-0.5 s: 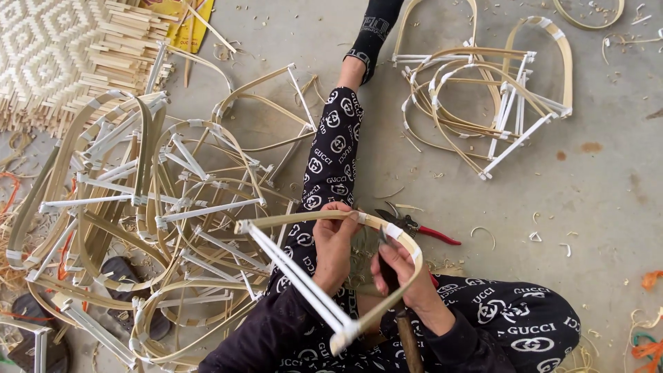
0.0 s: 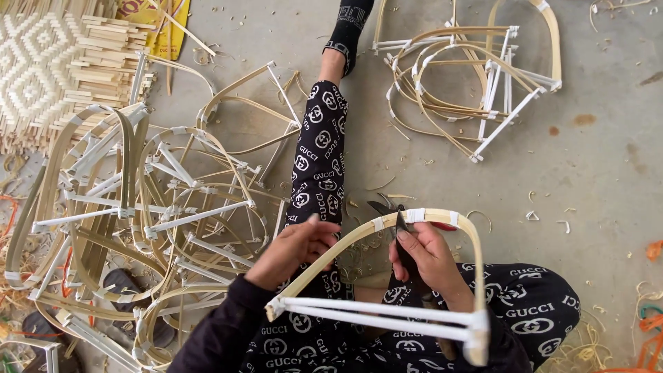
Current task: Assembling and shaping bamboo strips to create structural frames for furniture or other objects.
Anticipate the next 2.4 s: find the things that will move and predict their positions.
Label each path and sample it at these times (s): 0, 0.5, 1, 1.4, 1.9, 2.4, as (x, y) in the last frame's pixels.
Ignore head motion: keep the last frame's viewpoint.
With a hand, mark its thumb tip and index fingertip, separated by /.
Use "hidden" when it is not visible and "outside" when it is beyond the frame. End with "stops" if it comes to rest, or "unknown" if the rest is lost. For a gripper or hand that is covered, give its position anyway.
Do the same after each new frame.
arched bamboo frame with white rods: (381, 271) (361, 285) (367, 264) (391, 258) (369, 240) (393, 257)
wooden-handled knife: (423, 288) (427, 301) (412, 313) (413, 314) (400, 335) (404, 326)
left hand: (316, 221)/(336, 228) (310, 270)/(326, 253) (340, 248)/(357, 241) (341, 246)/(357, 236) (336, 233)/(354, 223) (340, 235)/(356, 224)
right hand: (403, 234)/(394, 235) (398, 231)/(395, 229) (380, 252)/(369, 228) (376, 253)/(372, 227) (352, 274)/(342, 244) (358, 268)/(345, 251)

